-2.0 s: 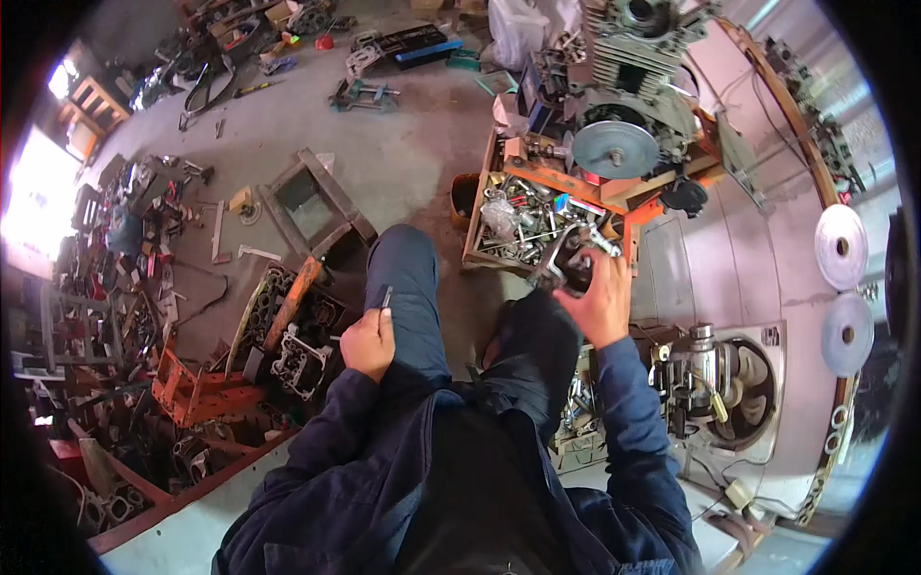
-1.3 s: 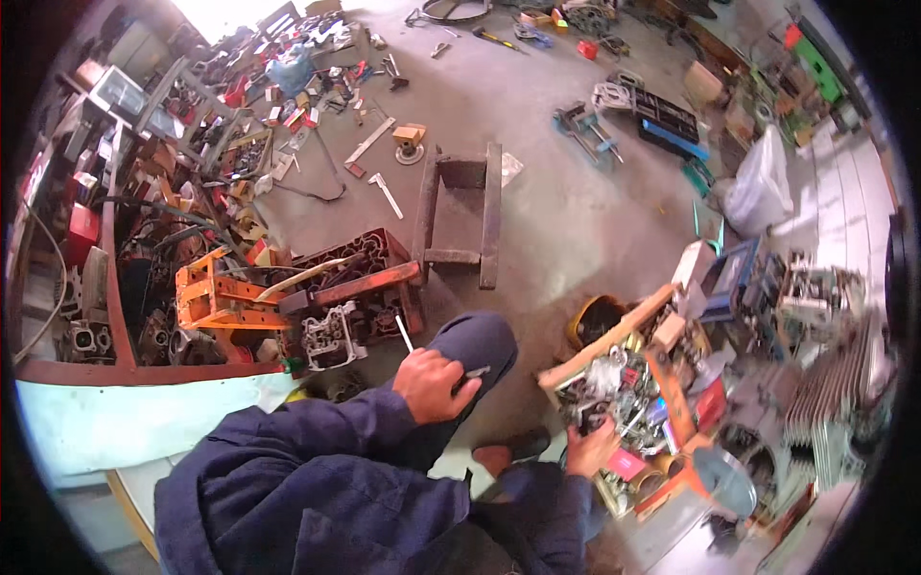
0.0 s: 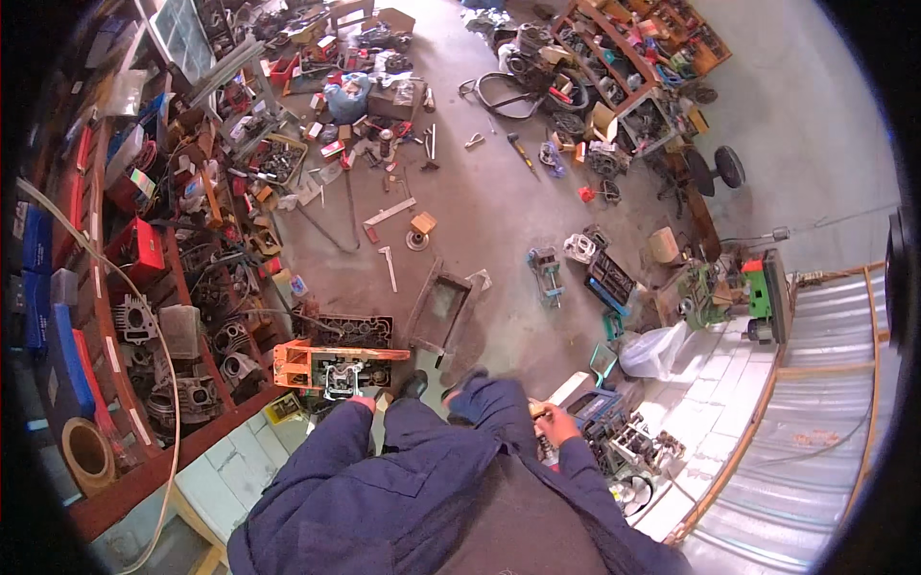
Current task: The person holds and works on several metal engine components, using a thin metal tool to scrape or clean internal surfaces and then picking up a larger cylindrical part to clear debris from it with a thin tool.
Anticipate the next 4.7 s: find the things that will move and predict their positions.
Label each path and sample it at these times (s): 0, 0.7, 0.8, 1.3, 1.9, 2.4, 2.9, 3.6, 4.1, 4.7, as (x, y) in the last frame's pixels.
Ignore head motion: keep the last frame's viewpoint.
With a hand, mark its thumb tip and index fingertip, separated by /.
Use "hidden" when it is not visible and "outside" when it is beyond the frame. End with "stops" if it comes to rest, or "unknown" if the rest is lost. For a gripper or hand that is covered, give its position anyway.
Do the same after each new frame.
thin T-handle tool with steel shaft tip: hidden hidden hidden (462, 186) (472, 163) (473, 159) (445, 103) (513, 12) (629, 77) (664, 88)
strip of emery cloth: hidden hidden hidden hidden (407, 157) (416, 146) (439, 60) (509, 20) (610, 61) (639, 59)
left hand: (370, 403)/(368, 403) (440, 342)/(436, 353) (427, 316)/(423, 330) (460, 184)/(462, 197) (477, 161)/(480, 165) (477, 155)/(483, 160) (447, 100)/(454, 108) (525, 18)/(523, 24) (635, 83)/(642, 88) (675, 100)/(672, 96)
right hand: (537, 420)/(545, 406) (595, 247)/(594, 244) (587, 213)/(586, 212) (500, 127)/(498, 128) (412, 161)/(415, 160) (420, 151)/(417, 151) (445, 60)/(431, 65) (482, 12)/(473, 6) (613, 74)/(616, 81) (651, 84)/(660, 83)

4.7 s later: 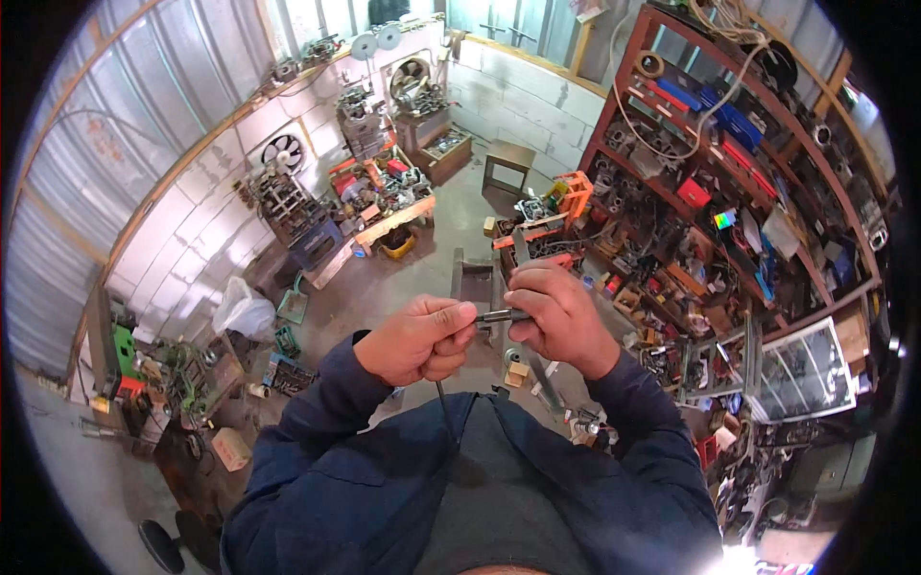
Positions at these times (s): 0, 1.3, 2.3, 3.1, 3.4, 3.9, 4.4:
thin T-handle tool with steel shaft tip: (489, 316) (486, 271) (449, 290) (457, 309) (457, 321) (456, 309) (459, 320)
strip of emery cloth: (535, 365) (492, 291) (474, 312) (490, 341) (468, 286) (478, 323) (487, 350)
left hand: (466, 304)/(453, 342) (472, 273)/(457, 285) (443, 313)/(425, 291) (450, 322)/(424, 307) (446, 315)/(430, 311) (448, 324)/(432, 316) (449, 332)/(438, 319)
right hand: (503, 331)/(512, 292) (500, 285)/(515, 274) (467, 283)/(484, 301) (472, 290)/(479, 320) (452, 325)/(476, 309) (466, 316)/(486, 318) (466, 318)/(483, 331)

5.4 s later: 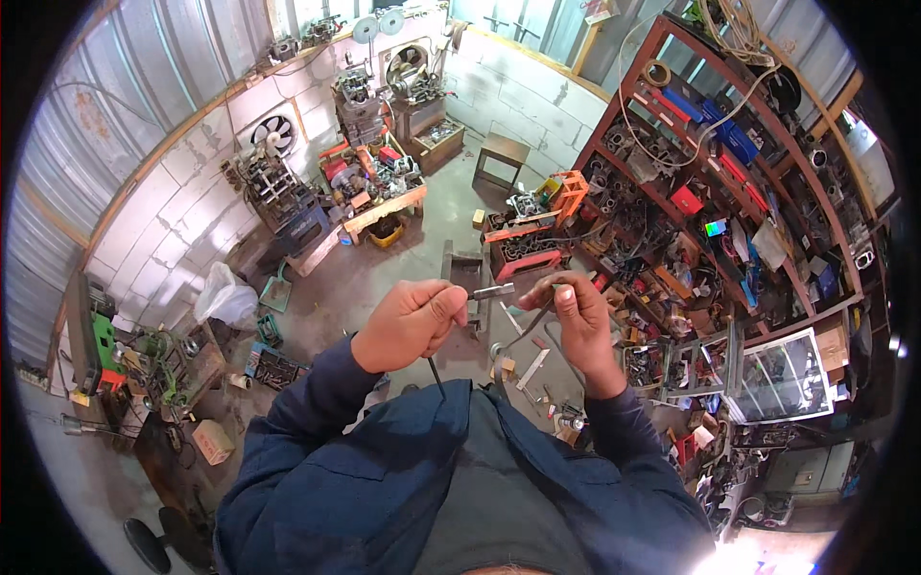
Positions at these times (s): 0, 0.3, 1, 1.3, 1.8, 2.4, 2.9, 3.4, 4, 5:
thin T-handle tool with steel shaft tip: (482, 293) (495, 285) (517, 302) (531, 294) (518, 282) (435, 167) (433, 120) (461, 68) (463, 28) (409, 10)
strip of emery cloth: (530, 325) (532, 330) (551, 345) (541, 281) (525, 266) (447, 187) (436, 131) (470, 79) (479, 37) (424, 13)
left hand: (456, 290)/(457, 324) (470, 274)/(467, 309) (503, 289)/(495, 317) (516, 281)/(506, 309) (503, 263)/(493, 292) (428, 171)/(417, 182) (425, 125)/(417, 131) (457, 70)/(449, 75) (462, 30)/(454, 29) (411, 12)/(407, 13)
right hand: (564, 286)/(543, 286) (570, 284)/(552, 276) (527, 318)/(540, 294) (534, 304)/(542, 291) (520, 284)/(528, 271) (439, 178)/(448, 179) (435, 116)/(448, 127) (465, 69)/(472, 76) (466, 29)/(472, 37) (411, 4)/(409, 12)

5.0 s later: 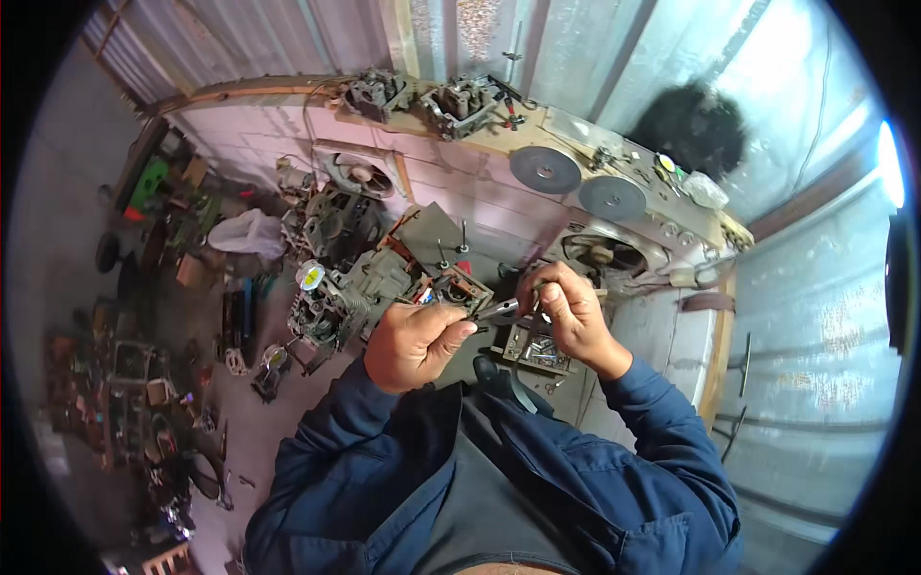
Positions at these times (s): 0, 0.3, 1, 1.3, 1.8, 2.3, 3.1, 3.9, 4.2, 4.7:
thin T-handle tool with steel shaft tip: (491, 312) (480, 305) (391, 407) (385, 449) (368, 487) (398, 446) (438, 392) (508, 419) (511, 420) (503, 380)
strip of emery cloth: (522, 352) (537, 352) (449, 457) (427, 460) (433, 397) hidden hidden hidden hidden hidden
left hand: (472, 329)/(461, 321) (467, 323)/(454, 322) (393, 425)/(380, 424) (384, 462)/(371, 457) (367, 490)/(375, 487) (406, 447)/(415, 441) (417, 387)/(432, 387) (503, 424)/(500, 415) (495, 426)/(491, 418) (417, 397)/(415, 392)
right hand: (543, 288)/(530, 293) (513, 274)/(497, 278) (406, 405)/(422, 407) (392, 435)/(411, 438) (432, 372)/(437, 389) (443, 458)/(447, 449) (441, 393)/(447, 399) (513, 421)/(515, 426) (517, 424)/(518, 422) (507, 385)/(507, 381)

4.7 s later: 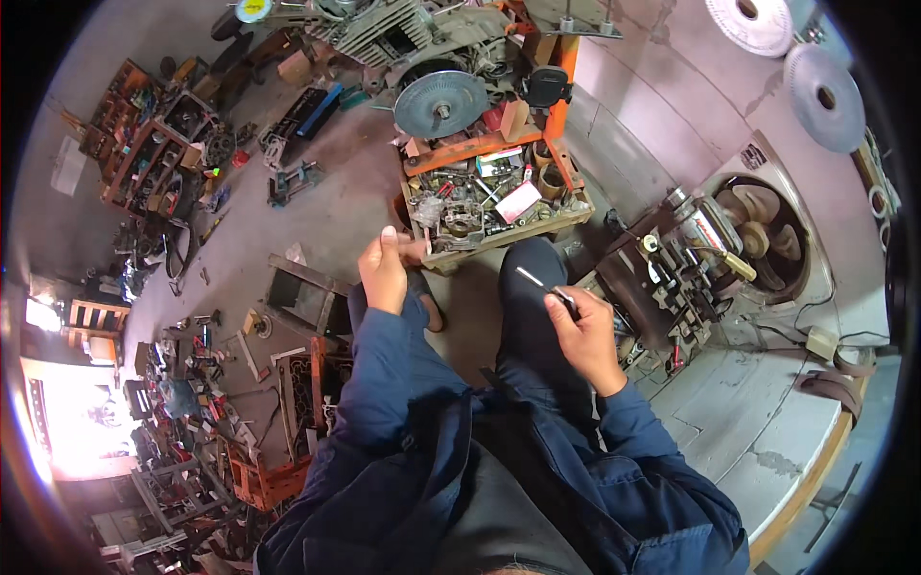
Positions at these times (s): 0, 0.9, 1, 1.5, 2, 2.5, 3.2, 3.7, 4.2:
small aluminium cylinder head: (458, 227) (454, 228) (448, 224) (433, 329) (431, 345) (427, 345) (431, 338) (449, 346) (468, 344)
thin T-handle tool with steel shaft tip: (547, 289) (579, 358) (592, 378) (630, 356) (631, 362) (633, 368) (611, 358) (550, 356) (553, 360)
small steel rocker arm: hidden hidden hidden hidden hidden (629, 358) (604, 356) (537, 333) (539, 331)
left hand: (401, 235)/(405, 227) (447, 227)/(444, 217) (441, 225)/(435, 215) (420, 337)/(400, 327) (429, 367)/(402, 316) (417, 354)/(403, 339) (425, 349)/(413, 327) (451, 360)/(441, 340) (464, 350)/(445, 329)
right hand: (550, 301)/(553, 298) (591, 362)/(582, 358) (600, 376)/(592, 375) (613, 356)/(613, 360) (627, 338)/(635, 336) (622, 364)/(626, 367) (607, 349)/(600, 353) (552, 319)/(531, 316) (558, 320)/(531, 316)

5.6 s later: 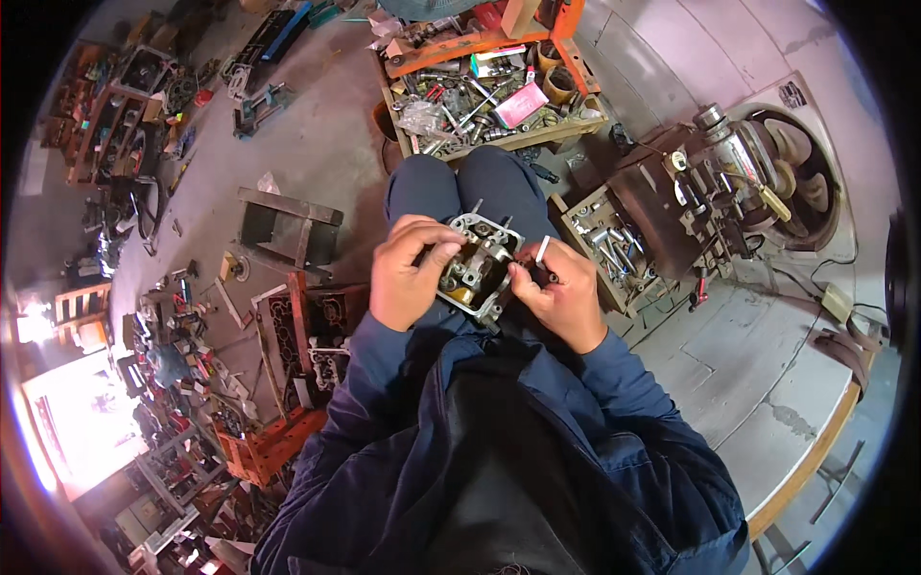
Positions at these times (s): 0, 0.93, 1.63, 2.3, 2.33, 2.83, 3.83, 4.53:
small aluminium cylinder head: (476, 264) (471, 281) (460, 266) (461, 270) (462, 271) (462, 270) (457, 273) (467, 270)
thin T-handle tool with steel shaft tip: (535, 262) (523, 267) (500, 297) (495, 304) (495, 305) (491, 307) (510, 299) (511, 291)
small steel rocker arm: (497, 254) (497, 260) (478, 265) hidden hidden hidden (472, 269) (479, 261)
left hand: (452, 247)/(454, 236) (465, 334)/(468, 242) (485, 317)/(431, 244) (458, 298)/(451, 256) (457, 298)/(452, 259) (455, 293)/(456, 263) (465, 275)/(465, 240) (470, 258)/(474, 228)
right hand: (515, 269)/(524, 260) (514, 270)/(522, 259) (480, 301)/(492, 288) (476, 315)/(483, 296) (475, 315)/(483, 297) (473, 314)/(481, 296) (485, 296)/(495, 282) (487, 291)/(498, 278)

